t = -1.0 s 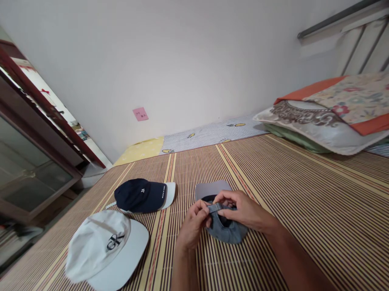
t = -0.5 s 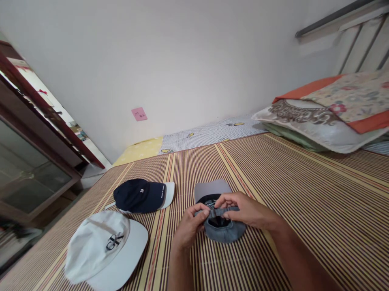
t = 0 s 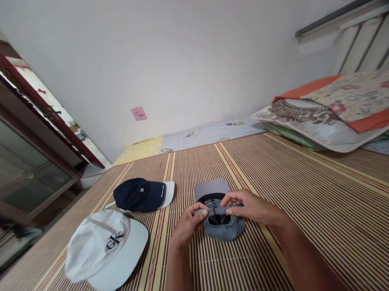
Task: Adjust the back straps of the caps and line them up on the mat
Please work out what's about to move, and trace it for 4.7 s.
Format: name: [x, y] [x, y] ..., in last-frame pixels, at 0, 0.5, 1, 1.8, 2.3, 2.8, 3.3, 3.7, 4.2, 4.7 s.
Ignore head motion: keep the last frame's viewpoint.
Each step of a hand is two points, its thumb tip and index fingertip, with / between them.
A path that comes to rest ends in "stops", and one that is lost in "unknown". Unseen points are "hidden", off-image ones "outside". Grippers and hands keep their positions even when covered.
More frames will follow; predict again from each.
left hand: [209, 209]/[207, 215] [210, 207]/[204, 206] [209, 205]/[204, 206] [207, 202]/[206, 211] [204, 199]/[207, 210] [207, 204]/[202, 212] [204, 212]/[205, 210] [202, 209]/[202, 208] [191, 214]/[198, 205] [193, 213]/[196, 213]
right hand: [227, 211]/[223, 209] [218, 215]/[209, 208] [218, 211]/[213, 208] [217, 206]/[215, 202] [217, 207]/[216, 204] [220, 212]/[214, 208] [228, 218]/[227, 218] [227, 205]/[225, 207] [240, 193]/[233, 192] [237, 205]/[226, 202]

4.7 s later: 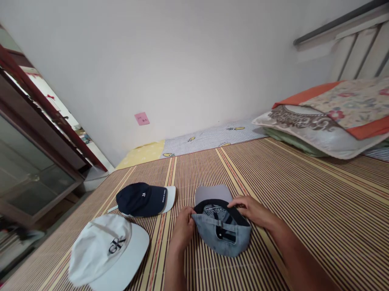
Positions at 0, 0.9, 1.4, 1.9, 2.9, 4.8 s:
grey Always baseball cap: [220, 221] [217, 224] [222, 231] [220, 229] [222, 228] [216, 228]
left hand: [194, 219]/[197, 218] [182, 206]/[185, 200] [181, 215]/[189, 208] [181, 207]/[192, 199] [182, 205]/[187, 200] unknown
right hand: [238, 211]/[227, 208] [239, 197]/[227, 198] [233, 185]/[218, 190] [237, 184]/[218, 183] [239, 186]/[223, 186] [230, 191]/[221, 192]

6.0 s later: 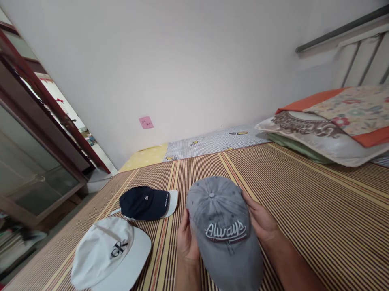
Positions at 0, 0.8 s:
grey Always baseball cap: [224, 229] [242, 222]
left hand: [190, 209]/[195, 201] [204, 208]/[206, 204]
right hand: [239, 190]/[227, 190] [255, 191]/[242, 189]

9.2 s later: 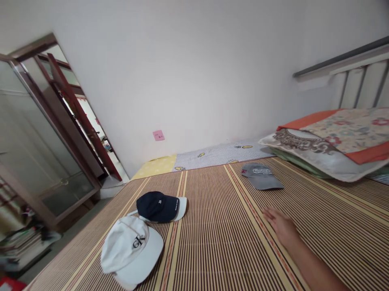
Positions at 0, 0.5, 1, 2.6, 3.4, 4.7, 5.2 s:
navy baseball cap: [157, 207] [157, 207] [157, 207] [233, 208] [222, 220] [225, 233] [225, 235]
right hand: [266, 209]/[269, 206] [228, 219]/[228, 219] [223, 217]/[223, 218] [253, 195]/[240, 194] [243, 207]/[234, 201] [233, 212]/[231, 216] [239, 239]/[235, 237]

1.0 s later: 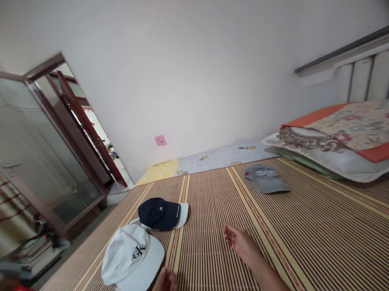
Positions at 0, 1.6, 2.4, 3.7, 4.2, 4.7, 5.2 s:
navy baseball cap: [159, 213] [235, 214] [223, 228] [227, 242] stops
right hand: [225, 224]/[225, 225] [255, 200]/[242, 200] [243, 215]/[234, 208] [234, 219]/[232, 224] [242, 249]/[237, 247] [240, 250]/[237, 239] [235, 243]/[229, 243]

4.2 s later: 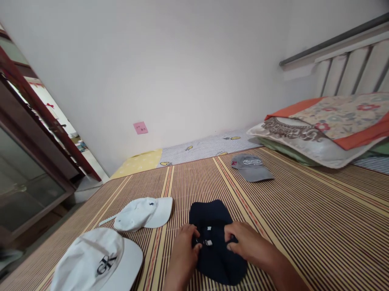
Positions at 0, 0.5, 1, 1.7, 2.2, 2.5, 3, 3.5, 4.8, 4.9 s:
left hand: [198, 246]/[200, 236] [190, 234]/[192, 232] [193, 235]/[196, 235] [206, 235]/[208, 240] [205, 237]/[209, 244] [206, 236]/[208, 246] [207, 237]/[209, 246] [206, 236]/[209, 245] [211, 240]/[212, 243] [210, 240]/[211, 243]
right hand: [232, 246]/[228, 245] [231, 247]/[226, 235] [224, 240]/[217, 240] [236, 225]/[227, 215] [236, 232]/[224, 218] [226, 235]/[220, 234] [225, 234]/[221, 235] [226, 235]/[222, 236] [222, 240]/[221, 244] [222, 242]/[221, 246]

